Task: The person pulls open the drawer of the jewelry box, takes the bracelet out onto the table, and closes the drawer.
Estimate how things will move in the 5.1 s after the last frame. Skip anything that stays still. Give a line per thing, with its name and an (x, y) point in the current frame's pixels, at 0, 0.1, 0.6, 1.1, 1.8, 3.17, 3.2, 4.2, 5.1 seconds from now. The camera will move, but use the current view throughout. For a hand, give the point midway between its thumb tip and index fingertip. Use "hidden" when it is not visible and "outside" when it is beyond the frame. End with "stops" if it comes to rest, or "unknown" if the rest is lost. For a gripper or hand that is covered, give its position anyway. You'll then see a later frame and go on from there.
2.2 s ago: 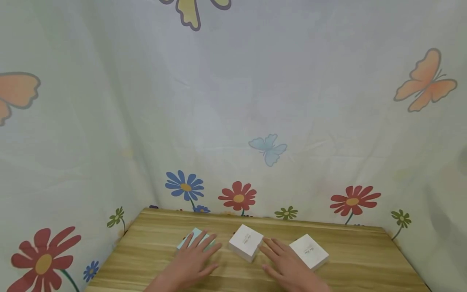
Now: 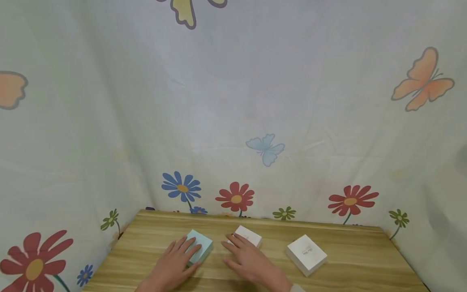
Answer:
left hand: (198, 251) (198, 252) (197, 253) (191, 254) (193, 246) (185, 246) (185, 247) (181, 244) (180, 244)
right hand: (218, 247) (217, 246) (213, 243) (215, 244) (212, 243) (211, 244) (211, 245) (202, 245) (199, 244)

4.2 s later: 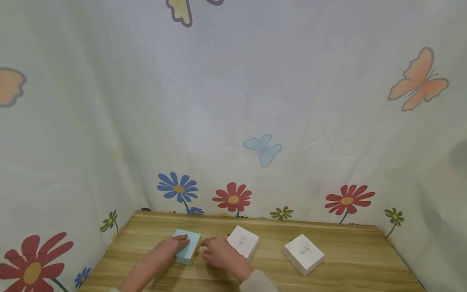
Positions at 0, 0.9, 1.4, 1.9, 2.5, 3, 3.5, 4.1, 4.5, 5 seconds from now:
right hand: (199, 246) (196, 246) (196, 245) (197, 245) (201, 249) (206, 252) (208, 253) (210, 249) stops

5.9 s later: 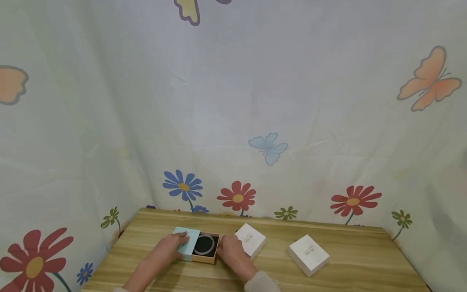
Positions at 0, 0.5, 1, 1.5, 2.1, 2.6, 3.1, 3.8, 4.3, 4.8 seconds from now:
right hand: (218, 247) (214, 238) (198, 241) (195, 242) (200, 246) stops

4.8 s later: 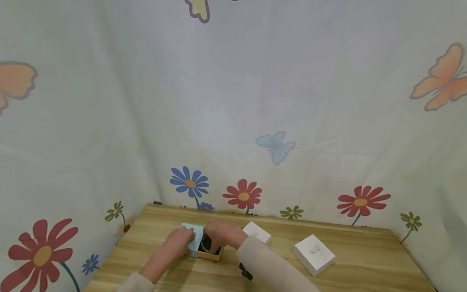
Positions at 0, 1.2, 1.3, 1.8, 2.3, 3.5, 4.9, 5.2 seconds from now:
pale purple bangle bracelet: (207, 243) (212, 243) (212, 244) (213, 246) (210, 257) (190, 275) (195, 270) (196, 270)
right hand: (206, 244) (208, 244) (208, 245) (209, 247) (206, 252) (185, 281) (188, 275) (187, 271)

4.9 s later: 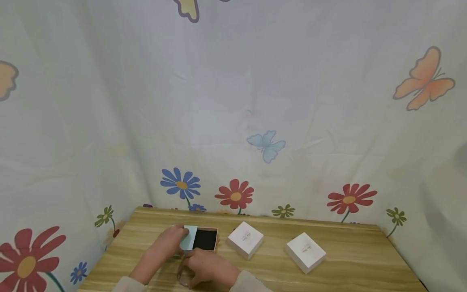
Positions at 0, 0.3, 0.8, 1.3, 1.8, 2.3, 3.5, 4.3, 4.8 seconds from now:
right hand: (181, 277) (179, 274) (202, 243) (216, 239) (216, 242) (215, 241) (211, 240) (207, 240) (203, 239)

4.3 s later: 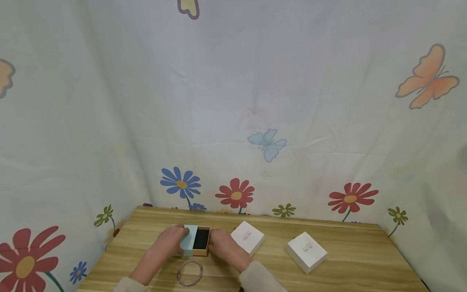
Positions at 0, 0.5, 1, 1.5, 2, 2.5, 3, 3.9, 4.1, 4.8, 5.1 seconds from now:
right hand: (208, 240) (203, 239) (194, 241) (191, 243) (190, 242) (197, 239) (217, 237) (236, 243) (234, 245) (232, 245) (229, 247)

